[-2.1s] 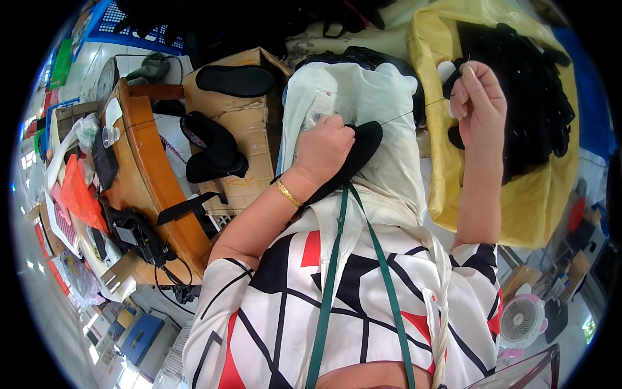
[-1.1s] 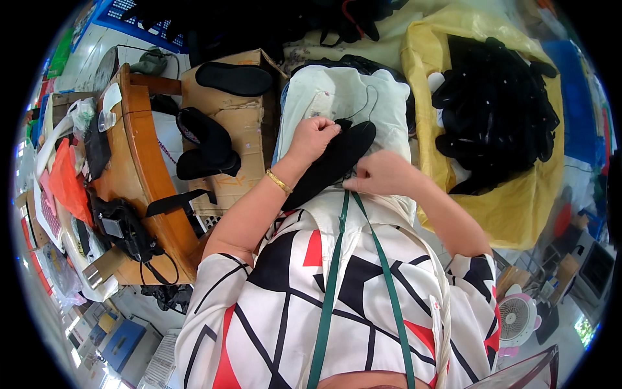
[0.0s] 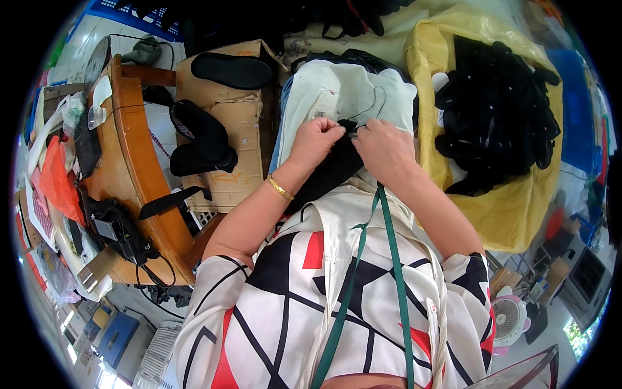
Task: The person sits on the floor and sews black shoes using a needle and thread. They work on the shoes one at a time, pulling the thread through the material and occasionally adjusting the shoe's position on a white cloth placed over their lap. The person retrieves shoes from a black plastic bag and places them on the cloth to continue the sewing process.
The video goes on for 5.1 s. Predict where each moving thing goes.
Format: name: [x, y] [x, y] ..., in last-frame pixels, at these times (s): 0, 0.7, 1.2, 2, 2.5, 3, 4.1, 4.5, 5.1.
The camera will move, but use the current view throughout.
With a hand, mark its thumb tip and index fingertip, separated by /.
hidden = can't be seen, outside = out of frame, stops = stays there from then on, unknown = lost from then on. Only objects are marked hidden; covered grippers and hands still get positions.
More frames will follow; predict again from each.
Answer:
black fabric shoe: [332, 167] [334, 161] [340, 166] [328, 134] hidden hidden hidden hidden hidden
needle with black thread: [356, 134] [346, 158] [386, 147] hidden hidden [422, 143] [409, 107] [380, 104] [330, 97]
white cloth with floral print: [350, 107] [350, 107] [350, 107] [350, 107] [361, 133] [337, 132] [344, 134] [339, 119] [340, 131]
thread snips on green ribbon: [353, 137] [343, 172] [380, 186] stops
left hand: [344, 128]/[342, 132] [342, 127]/[339, 128] [348, 169]/[338, 163] [344, 153]/[349, 139] [338, 124]/[336, 105] [291, 94]/[283, 92] [328, 104]/[322, 98] [316, 83]/[314, 75] [303, 55]/[306, 67]
right hand: [361, 142]/[365, 143] [349, 169]/[357, 159] [398, 147]/[396, 145] [369, 151]/[369, 158] [540, 137]/[524, 127] [423, 143]/[423, 128] [402, 111]/[405, 113] [378, 112]/[380, 102] [382, 128]/[391, 101]

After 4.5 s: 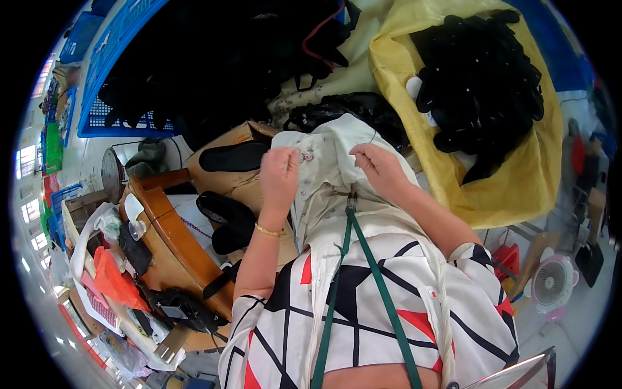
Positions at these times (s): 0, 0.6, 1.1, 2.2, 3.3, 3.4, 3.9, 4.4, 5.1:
needle with black thread: [356, 156] [311, 177] hidden [290, 116] hidden hidden hidden hidden hidden
black plastic bag: [345, 110] [345, 110] [345, 110] [355, 87] [329, 125] [329, 119] [311, 95] [309, 84] [315, 74]
left hand: [301, 158]/[296, 151] [276, 156]/[283, 164] [284, 102]/[284, 100] [290, 131]/[284, 125] [300, 135]/[297, 136] [295, 119]/[293, 121] [268, 85]/[271, 76] [303, 85]/[301, 82] [320, 82]/[314, 75]
right hand: [357, 163]/[355, 153] [363, 178]/[361, 154] [385, 123]/[381, 130] [416, 74]/[405, 64] [346, 152]/[341, 149] [351, 157]/[347, 159] [350, 103]/[347, 101] [315, 87]/[309, 82] [330, 73]/[325, 69]

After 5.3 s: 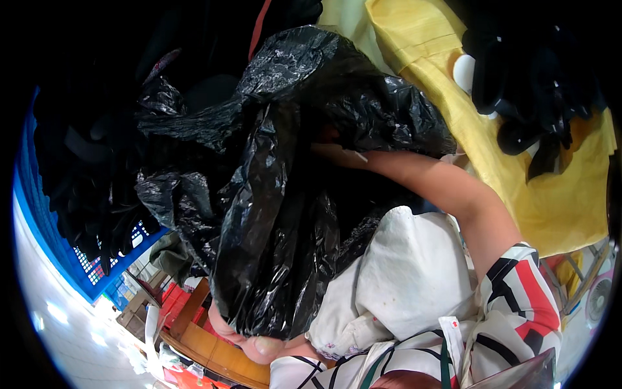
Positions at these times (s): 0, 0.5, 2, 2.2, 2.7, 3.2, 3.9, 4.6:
needle with black thread: hidden hidden [266, 284] [278, 276] [260, 284] [342, 304] [328, 308] [370, 330]
black plastic bag: [287, 170] [281, 177] [267, 174] [267, 174] [267, 174] [266, 172] [349, 121] [400, 240]
bunch of black fabric bows: hidden hidden [357, 241] [390, 359] [374, 328] stops
white cloth with floral print: [389, 287] [389, 287] [389, 287] [388, 276] [383, 269] stops
left hand: [285, 306]/[256, 282] [249, 288]/[213, 288] [302, 285]/[289, 278] [303, 276]/[298, 275] [284, 282]/[282, 280] [360, 307]/[356, 309] [338, 315]/[327, 305] [360, 329]/[365, 320]
right hand: [313, 149]/[306, 136] [351, 167]/[338, 145] [365, 234]/[349, 212] [389, 342]/[373, 335] [398, 312]/[388, 289] [278, 225]/[246, 214] [410, 158]/[413, 144] [458, 327]/[456, 327]

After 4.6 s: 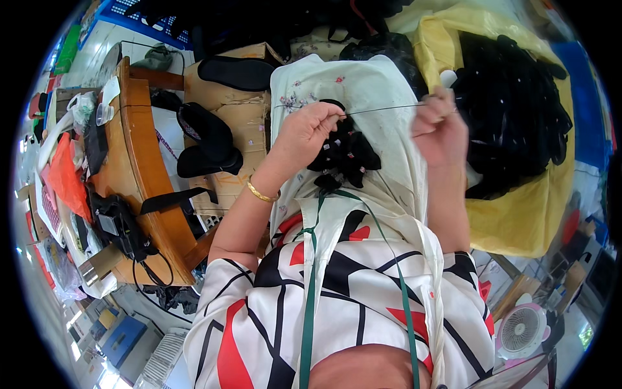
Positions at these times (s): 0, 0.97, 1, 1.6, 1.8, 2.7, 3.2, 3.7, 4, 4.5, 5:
needle with black thread: [350, 114] [365, 182] [365, 182] [359, 175] [351, 177] [353, 194] [351, 198] [354, 199] [353, 201] [356, 178] [347, 192]
small black fabric bow: hidden [374, 171] [375, 171] [368, 178] [358, 183] [355, 205] [356, 209] [358, 209] [359, 210] [348, 190] [345, 187]
left hand: [335, 118]/[343, 115] [361, 182]/[360, 176] [363, 182]/[361, 176] [354, 185]/[356, 177] [343, 187]/[348, 176] [343, 201]/[351, 191] [344, 206]/[350, 197] [346, 207]/[352, 197] [346, 207]/[353, 199] [353, 198]/[352, 188] [354, 191]/[355, 180]
right hand: [445, 97]/[444, 95] [380, 177]/[382, 175] [377, 178]/[380, 176] [380, 181]/[378, 170] [390, 170]/[387, 162] [372, 198]/[362, 194] [366, 201]/[361, 200] [368, 203]/[360, 201] [367, 202]/[361, 203] [357, 192]/[356, 171] [357, 196]/[354, 198]

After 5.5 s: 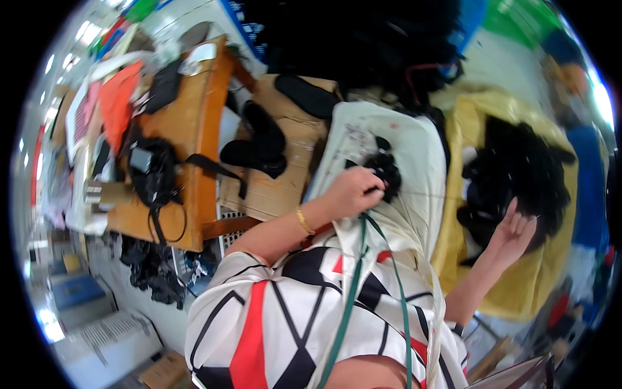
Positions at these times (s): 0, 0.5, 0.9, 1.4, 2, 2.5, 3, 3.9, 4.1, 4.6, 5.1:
black fabric shoe: [307, 97] [307, 97] [303, 99] [318, 126] [338, 190] [340, 161] [337, 166] [334, 168] [335, 168] [335, 168] [327, 168]
needle with black thread: [515, 206] [399, 187] [394, 183] [406, 187] [410, 187] [379, 165] [359, 173] [352, 178] [351, 179] [350, 179] [341, 164]
small black fabric bow: [375, 190] [392, 190] [384, 186] [394, 192] [398, 189] [371, 168] [354, 182] [344, 185] [345, 185] [344, 185] [343, 180]
left hand: [378, 194]/[378, 190] [349, 128]/[347, 121] [305, 102]/[311, 92] [308, 145]/[302, 125] [328, 182]/[327, 187] [343, 171]/[344, 163] [342, 168]/[346, 167] [346, 174]/[347, 166] stops
right hand: [527, 217]/[524, 222] [399, 192]/[401, 188] [392, 188]/[394, 185] [402, 193]/[403, 189] [407, 190]/[405, 190] [380, 171]/[378, 170] [365, 181]/[363, 177] [357, 184]/[357, 185] [357, 184]/[355, 184] [357, 186]/[355, 182] [352, 176]/[353, 169]

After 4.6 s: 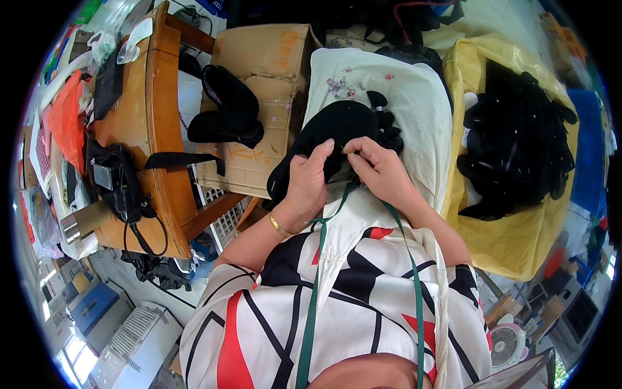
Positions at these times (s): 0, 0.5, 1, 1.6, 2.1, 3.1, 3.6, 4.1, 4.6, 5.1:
black fabric shoe: [323, 141] [314, 143] [341, 63] [384, 127] [391, 128] [385, 121] stops
needle with black thread: [342, 150] [331, 136] [433, 110] [513, 170] [492, 154] [401, 155] [400, 155] [399, 160] stops
small black fabric bow: [336, 159] [335, 155] [376, 109] [381, 140] [380, 148] [386, 157] stops
left hand: [330, 143]/[338, 135] [335, 145]/[342, 141] [377, 123]/[368, 109] [383, 154]/[384, 138] [389, 154]/[381, 149] [386, 146]/[389, 149] [386, 147]/[390, 148] [392, 160]/[391, 154] [397, 161]/[396, 156] [397, 162]/[395, 157]
right hand: [352, 159]/[349, 153] [345, 150]/[346, 141] [434, 107]/[433, 107] [523, 171]/[521, 177] [494, 156]/[493, 156] [412, 168]/[409, 160] [412, 168]/[407, 160] [408, 169]/[404, 165] stops

